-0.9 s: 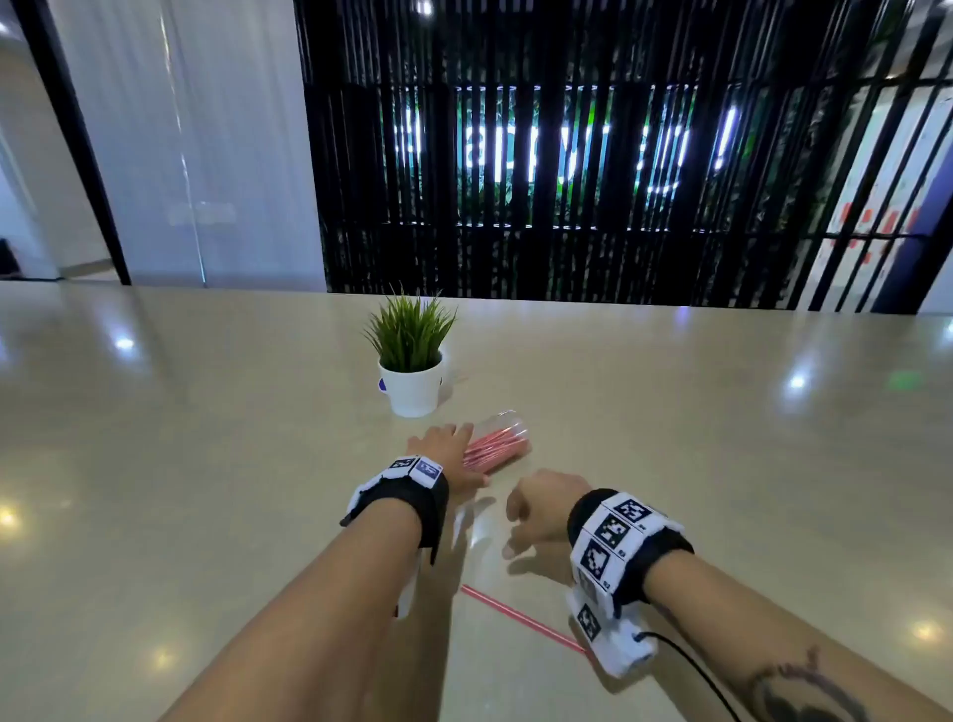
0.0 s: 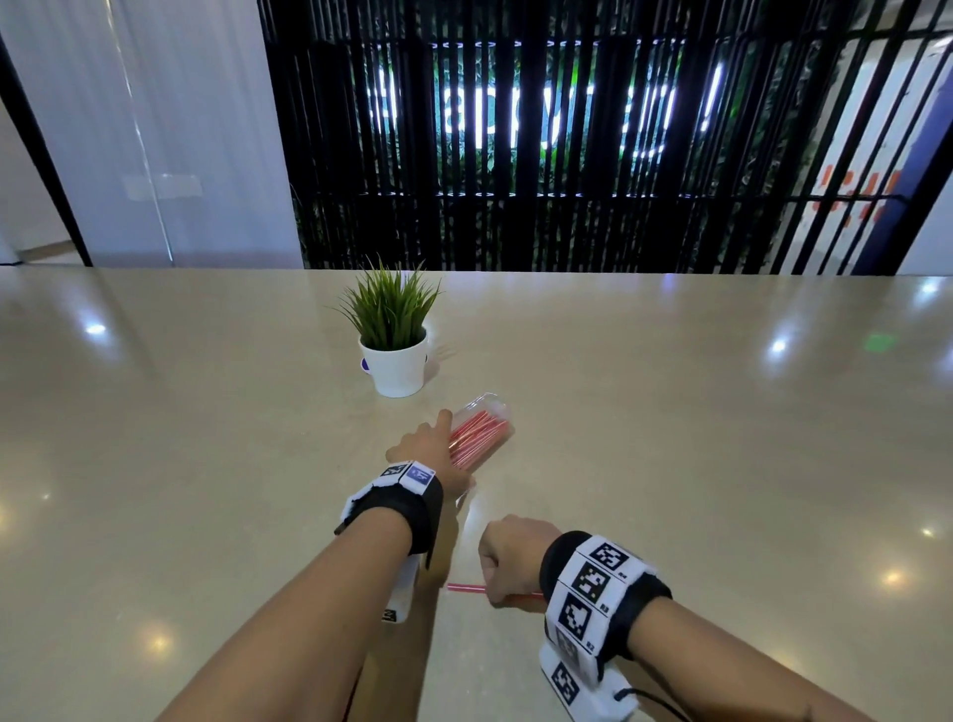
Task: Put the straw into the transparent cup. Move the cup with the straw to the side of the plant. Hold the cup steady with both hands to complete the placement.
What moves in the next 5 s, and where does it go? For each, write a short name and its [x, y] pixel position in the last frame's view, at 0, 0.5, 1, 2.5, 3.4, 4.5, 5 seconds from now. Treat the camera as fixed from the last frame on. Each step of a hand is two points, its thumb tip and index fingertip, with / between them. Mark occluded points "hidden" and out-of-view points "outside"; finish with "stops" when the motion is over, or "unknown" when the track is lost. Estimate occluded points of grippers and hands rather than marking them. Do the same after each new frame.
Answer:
transparent cup of red straws: [471, 438] [473, 457] [495, 468] [534, 385] [543, 385] [531, 301] [493, 302]
red straw: [514, 594] [534, 577] [595, 489] [543, 332] hidden hidden hidden
left hand: [473, 482]/[450, 430] [460, 443]/[461, 403] [478, 484]/[513, 440] [572, 407]/[513, 373] [556, 375]/[531, 330] [525, 306]/[513, 278] [487, 313]/[473, 290]
right hand: [499, 595]/[497, 586] [522, 578]/[520, 569] [577, 475]/[580, 476] [541, 312]/[551, 321] [526, 437]/[541, 372] [519, 326]/[538, 288] [487, 325]/[501, 292]

